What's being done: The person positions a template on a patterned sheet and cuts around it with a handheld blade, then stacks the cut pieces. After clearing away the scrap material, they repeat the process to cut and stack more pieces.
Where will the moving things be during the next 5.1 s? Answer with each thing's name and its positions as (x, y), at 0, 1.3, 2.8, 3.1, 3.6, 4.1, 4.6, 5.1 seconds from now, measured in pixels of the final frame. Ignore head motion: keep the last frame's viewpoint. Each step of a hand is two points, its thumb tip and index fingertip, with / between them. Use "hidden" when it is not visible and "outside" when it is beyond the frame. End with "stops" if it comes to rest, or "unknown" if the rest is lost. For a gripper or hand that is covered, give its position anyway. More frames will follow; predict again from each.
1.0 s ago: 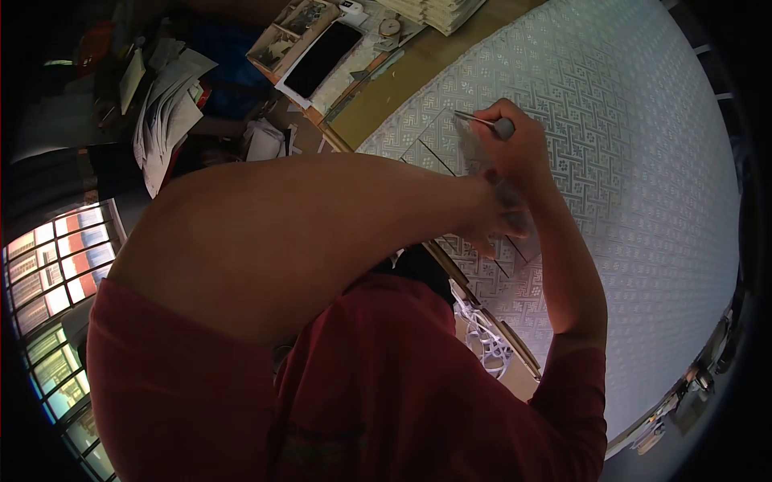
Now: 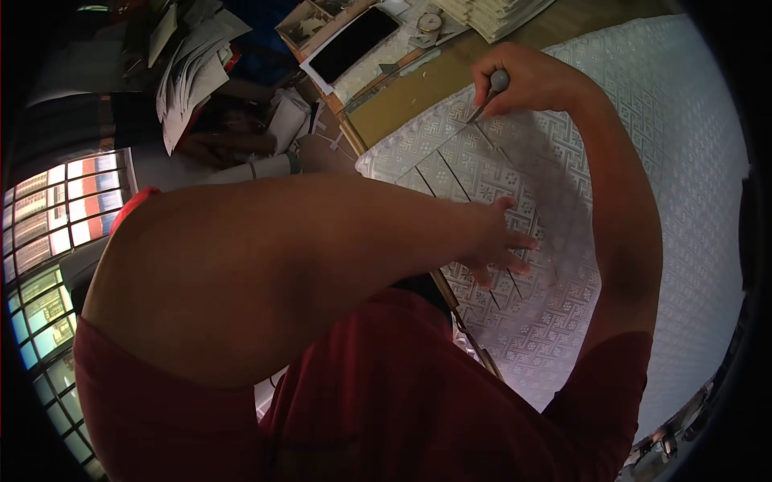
grey-handled utility knife: (489, 94) (567, 345) (533, 387) (544, 384) (546, 400) (558, 385) stops
clear template with black lines: (473, 217) (479, 240) (487, 228) (536, 343) (545, 369) (544, 361) (542, 354) (545, 350)
cut patterned sheet piece: hidden (484, 249) (484, 249) (484, 249) (493, 249) (475, 198) (462, 173) (459, 184)
left hand: (459, 283)/(497, 286) (471, 257)/(481, 285) (436, 218)/(489, 182) (510, 334)/(547, 302) (477, 258)/(499, 233) (466, 189)/(468, 138) (433, 127)/(439, 83) (430, 312)/(457, 295)
right hand: (488, 116)/(487, 103) (570, 345)/(576, 337) (526, 380)/(529, 381) (534, 382)/(544, 380) (532, 397)/(543, 398) (539, 374)/(557, 378) (542, 378)/(558, 380) (543, 374)/(564, 377)

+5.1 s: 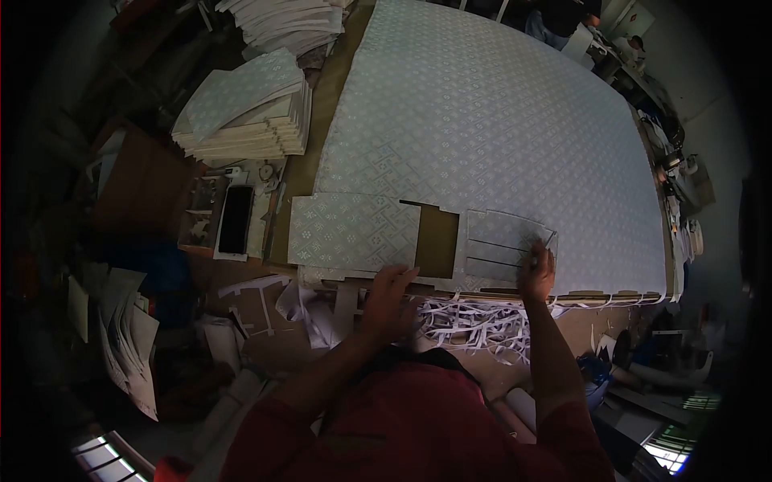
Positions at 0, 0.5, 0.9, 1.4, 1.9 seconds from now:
grey-handled utility knife: (543, 247) (540, 241) (545, 246) (561, 247) (567, 263)
left hand: (418, 299)/(413, 267) (479, 269)/(472, 242) (474, 262)/(463, 239) (482, 270)/(478, 241) (488, 281)/(478, 247)
right hand: (530, 258)/(539, 239) (529, 262)/(536, 247) (539, 270)/(539, 253) (547, 262)/(555, 248) (557, 265)/(563, 256)

